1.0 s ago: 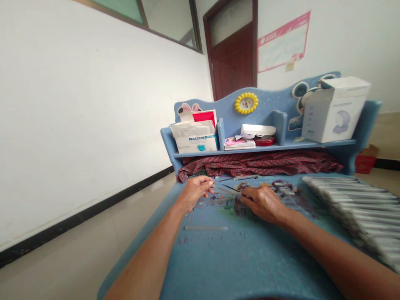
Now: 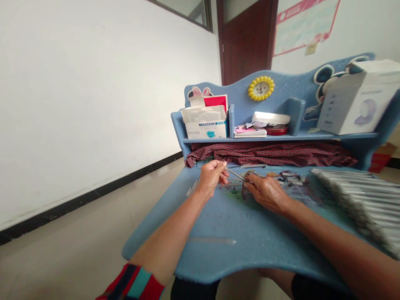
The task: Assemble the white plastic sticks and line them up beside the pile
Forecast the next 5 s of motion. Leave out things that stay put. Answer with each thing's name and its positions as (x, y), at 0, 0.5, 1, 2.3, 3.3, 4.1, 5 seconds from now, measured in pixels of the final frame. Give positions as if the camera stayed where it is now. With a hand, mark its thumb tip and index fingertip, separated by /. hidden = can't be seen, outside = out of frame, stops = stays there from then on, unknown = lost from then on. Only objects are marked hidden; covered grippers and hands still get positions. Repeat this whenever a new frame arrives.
translucent white plastic pen stick: (238, 176) (239, 162) (354, 179) hidden hidden hidden hidden
translucent white plastic pen stick: (212, 241) (212, 241) (212, 241) (216, 222) (234, 173) (229, 174) (232, 178)
left hand: (226, 162)/(225, 168) (226, 157)/(225, 162) (230, 159)/(228, 166) (225, 160)/(226, 168) (235, 171)/(236, 170) (235, 175)/(236, 180) (239, 181)/(243, 182)
right hand: (247, 184)/(248, 185) (255, 168)/(254, 170) (391, 180)/(381, 183) (236, 231)/(238, 229) (241, 190)/(245, 194) (278, 186)/(271, 181) (290, 187)/(291, 190)

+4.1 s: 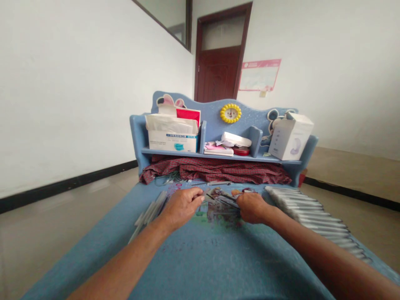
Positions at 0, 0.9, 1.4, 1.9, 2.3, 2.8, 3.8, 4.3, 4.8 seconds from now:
translucent white plastic pen stick: (199, 197) (202, 202) (205, 204) (210, 199) (209, 190) (208, 194) (213, 204) (219, 207) (220, 214)
thin pen refill: (229, 200) (233, 202) (231, 205) (220, 196) hidden hidden hidden hidden hidden
left hand: (205, 198)/(205, 204) (208, 205)/(212, 206) (208, 208)/(210, 211) (216, 204)/(218, 206) (212, 194)/(213, 197) (211, 197)/(213, 199) (215, 210)/(217, 215) (218, 213)/(219, 219) (217, 219)/(216, 228)
right hand: (245, 208)/(238, 203) (255, 209)/(256, 212) (257, 209)/(257, 213) (233, 193)/(233, 197) (246, 194)/(245, 195) (245, 194)/(244, 194) (231, 202)/(230, 198) (231, 206)/(231, 204) (227, 215)/(229, 215)

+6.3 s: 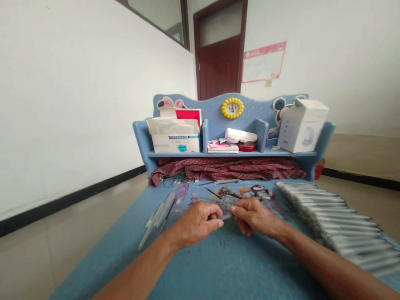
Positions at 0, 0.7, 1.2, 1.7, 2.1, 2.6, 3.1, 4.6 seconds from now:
translucent white plastic pen stick: (226, 217) (226, 220) (225, 220) (224, 218) (221, 214) (223, 213) (222, 216) (220, 201)
left hand: (221, 224)/(220, 227) (222, 227)/(221, 229) (222, 227)/(222, 231) (220, 224)/(220, 226) (222, 218)/(223, 217) (220, 216)/(220, 219) (222, 217)/(222, 218) (192, 202)/(191, 204)
right hand: (228, 209)/(236, 222) (229, 214)/(237, 225) (228, 218)/(237, 225) (227, 212)/(239, 225) (226, 206)/(236, 221) (227, 208)/(237, 219) (228, 217)/(233, 221) (239, 203)/(241, 211)

